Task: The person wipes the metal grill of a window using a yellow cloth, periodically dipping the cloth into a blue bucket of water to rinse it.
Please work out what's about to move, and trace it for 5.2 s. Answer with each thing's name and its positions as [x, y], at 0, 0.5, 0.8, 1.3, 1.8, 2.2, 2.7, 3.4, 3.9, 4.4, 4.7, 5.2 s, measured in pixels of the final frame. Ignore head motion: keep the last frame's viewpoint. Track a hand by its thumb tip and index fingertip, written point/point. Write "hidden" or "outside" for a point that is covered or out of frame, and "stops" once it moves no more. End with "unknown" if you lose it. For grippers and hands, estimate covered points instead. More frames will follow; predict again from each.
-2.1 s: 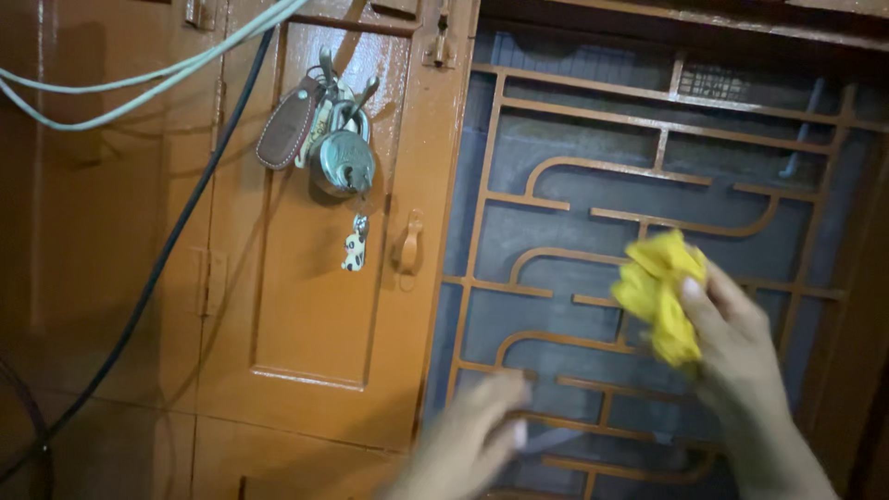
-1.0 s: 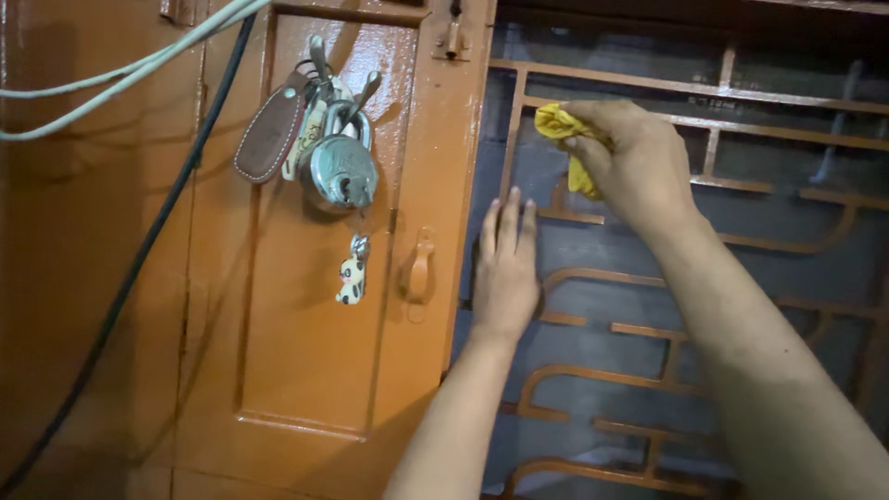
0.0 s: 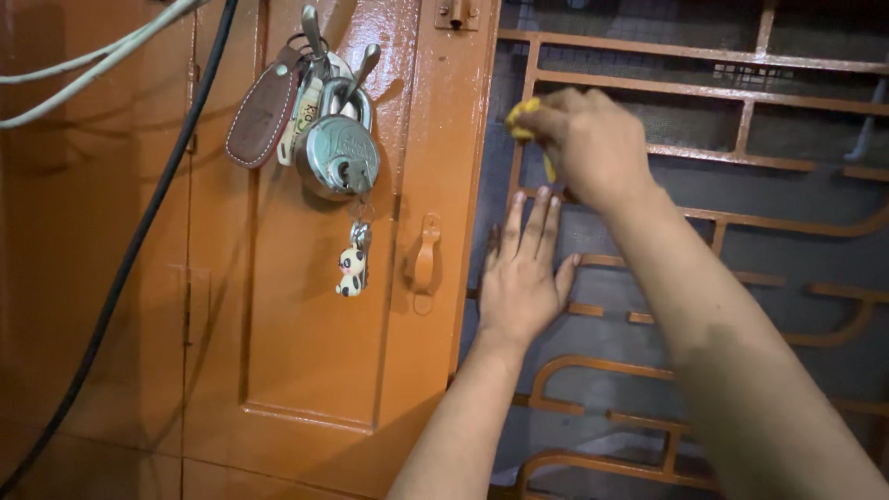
yellow cloth: [526, 119] [526, 122] [538, 123] [534, 160] [536, 101] [533, 179] [540, 105] [537, 176] [547, 101] [534, 166] [541, 175] [557, 102]
left hand: [577, 258]/[554, 198] [578, 259]/[552, 204] [589, 262]/[531, 202] [592, 261]/[543, 207] [587, 260]/[540, 211] [589, 263]/[546, 218] [587, 259]/[546, 210] [589, 264]/[544, 210] [590, 262]/[546, 209] [589, 260]/[537, 201] [589, 266]/[539, 200] [589, 255]/[540, 194]
right hand: [539, 132]/[522, 116] [543, 132]/[524, 115] [562, 137]/[538, 118] [562, 163]/[539, 150] [566, 113]/[544, 94] [559, 189]/[535, 170] [564, 110]/[543, 90] [563, 173]/[540, 159] [577, 108]/[572, 95] [560, 171]/[532, 156] [554, 184]/[541, 157] [580, 108]/[556, 82]

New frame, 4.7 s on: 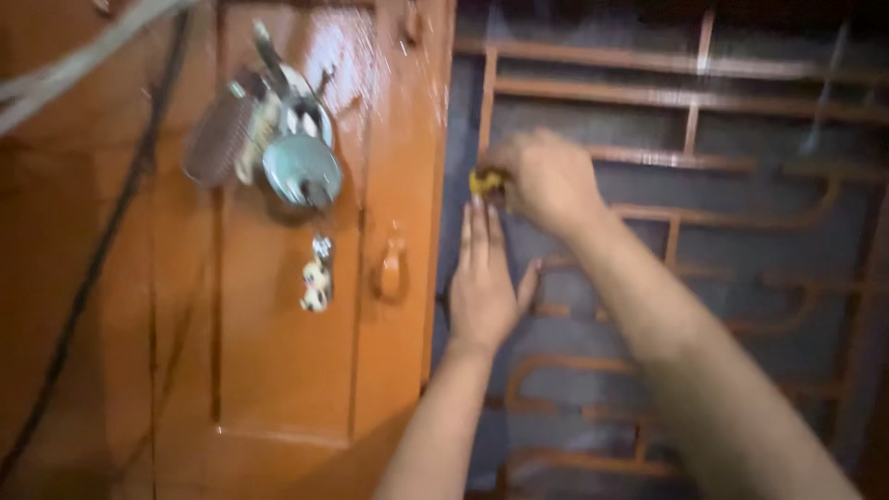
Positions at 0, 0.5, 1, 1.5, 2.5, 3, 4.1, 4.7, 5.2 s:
yellow cloth: [486, 182] [495, 117] [498, 170] [475, 93] [464, 42] [435, 24] [530, 53] [525, 51] [550, 57]
left hand: [537, 262]/[487, 205] [536, 252]/[487, 199] [521, 222]/[488, 183] [501, 195]/[474, 160] [497, 173]/[468, 131] [497, 177]/[470, 128] [499, 185]/[471, 144] stops
right hand: [499, 189]/[485, 166] [516, 121]/[493, 99] [512, 164]/[492, 151] [506, 104]/[478, 91] [487, 41]/[466, 26] [444, 45]/[442, 45] [537, 56]/[532, 23] [534, 65]/[534, 28] [570, 61]/[566, 42]

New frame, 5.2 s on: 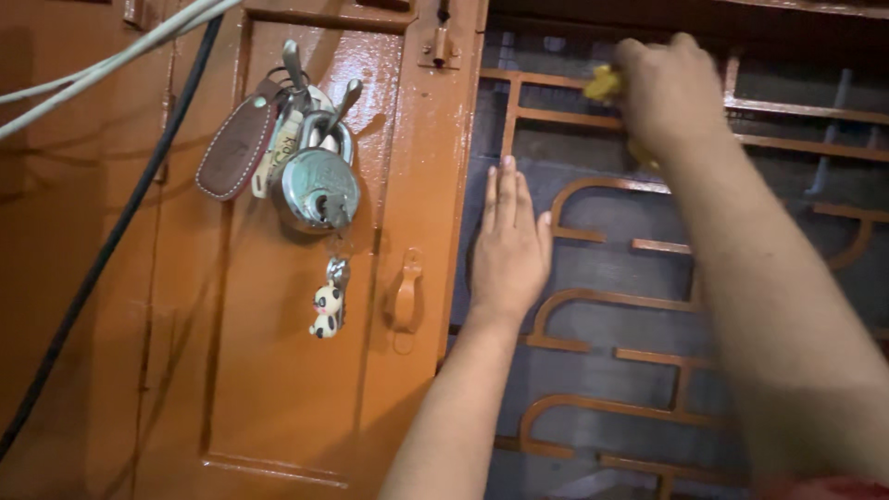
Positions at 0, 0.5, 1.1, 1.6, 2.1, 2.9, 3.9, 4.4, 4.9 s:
yellow cloth: [606, 86] [621, 91] [660, 96] [620, 92] [593, 94] [571, 103] [716, 136] [738, 126] [741, 137]
left hand: [546, 214]/[516, 173] [550, 217]/[520, 174] [552, 219]/[522, 176] [552, 219]/[524, 177] [551, 221]/[524, 179] [551, 226]/[524, 186] [555, 227]/[524, 185] [560, 231]/[537, 189] [687, 202]/[654, 119]
right hand: [628, 90]/[624, 71] [641, 92]/[641, 75] [689, 90]/[688, 84] [646, 89]/[646, 77] [621, 90]/[617, 84] [596, 95]/[595, 91] [735, 117]/[726, 99] [765, 121]/[754, 96] [765, 134]/[740, 102]

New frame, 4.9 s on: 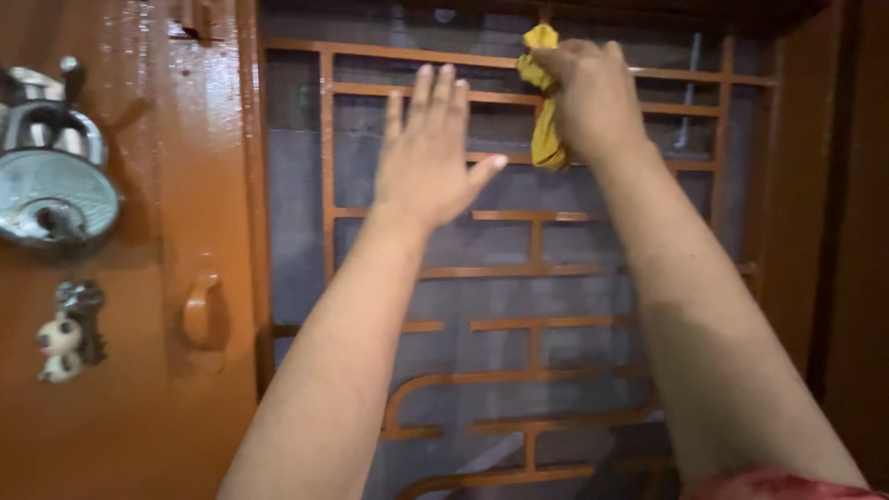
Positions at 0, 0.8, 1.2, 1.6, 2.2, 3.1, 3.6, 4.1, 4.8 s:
yellow cloth: [543, 86] [549, 80] [653, 81] [681, 64] [643, 77] [699, 86] [607, 68] [680, 108] [583, 77]
left hand: [502, 157]/[458, 74] [491, 162]/[449, 75] [492, 159]/[448, 76] [495, 160]/[454, 76] [500, 164]/[462, 82] [502, 173]/[465, 92] [507, 176]/[464, 114] stops
right hand: [562, 82]/[536, 51] [581, 62]/[548, 31] [685, 68]/[662, 49] [708, 68]/[703, 51] [674, 75]/[652, 58] [728, 67]/[710, 53] [645, 70]/[633, 41] [709, 68]/[697, 51] [615, 65]/[605, 56]

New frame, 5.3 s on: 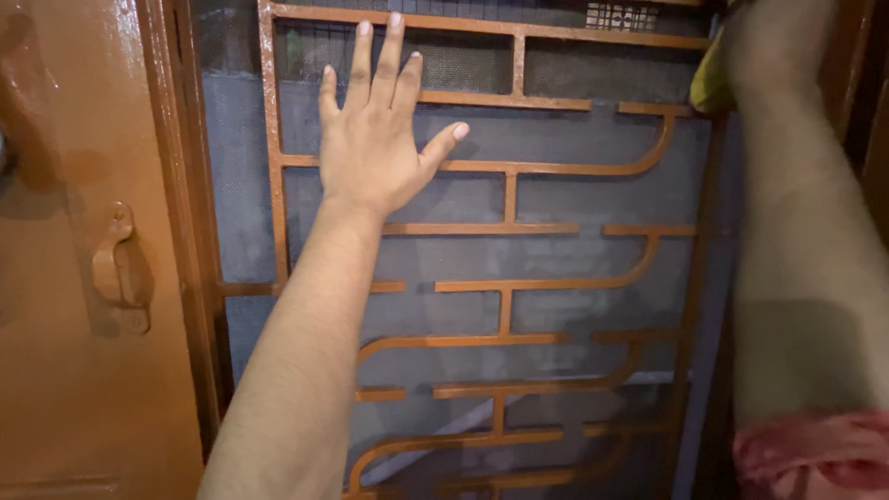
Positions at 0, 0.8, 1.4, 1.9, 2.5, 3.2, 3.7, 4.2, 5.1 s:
yellow cloth: [708, 76] [683, 70] [668, 44] [589, 62] [580, 65] [552, 54] [491, 63] [289, 56] [359, 109]
left hand: [463, 128]/[412, 55] [461, 124]/[412, 53] [464, 126]/[415, 59] [462, 129]/[412, 62] [459, 137]/[406, 65] [461, 138]/[412, 65] [433, 168]/[382, 83] [412, 167]/[372, 114] [383, 218]/[313, 157]
right hand: outside/[749, 0] [735, 8]/[719, 12] [717, 67]/[695, 41] [534, 61]/[522, 50] [524, 48]/[509, 32] [574, 56]/[556, 21] [421, 62]/[407, 32] [321, 55]/[294, 38] [358, 163]/[328, 149]

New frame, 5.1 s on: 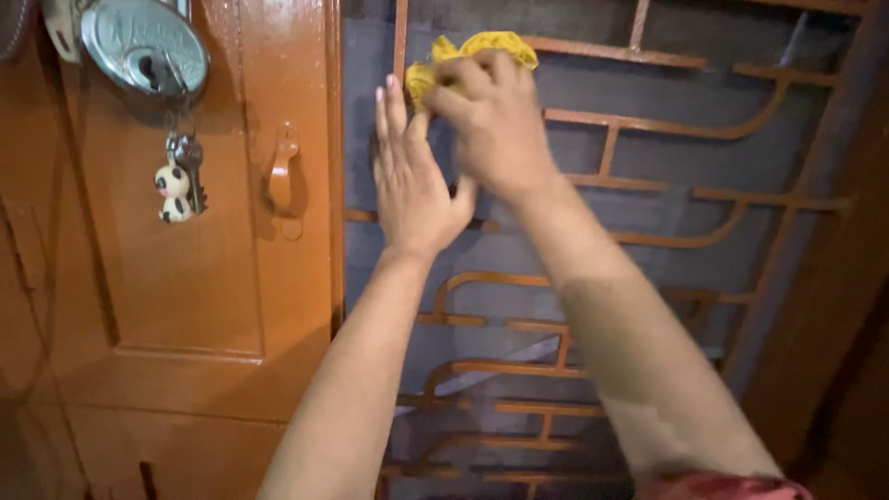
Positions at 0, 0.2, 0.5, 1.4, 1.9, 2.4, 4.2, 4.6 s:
yellow cloth: [465, 58] [469, 78] [463, 72] [564, 95] [461, 85] [501, 79] [766, 471] outside
left hand: [468, 166]/[418, 101] [446, 164]/[416, 117] [456, 166]/[419, 120] [460, 165]/[440, 107] [456, 166]/[438, 105] [460, 160]/[441, 99] outside [542, 485]/[543, 395]
right hand: [456, 111]/[432, 95] [479, 118]/[462, 105] [464, 113]/[447, 95] [587, 94]/[564, 64] [501, 84]/[487, 68] [526, 76]/[510, 52] [844, 451]/[810, 408] [887, 204]/[863, 197]

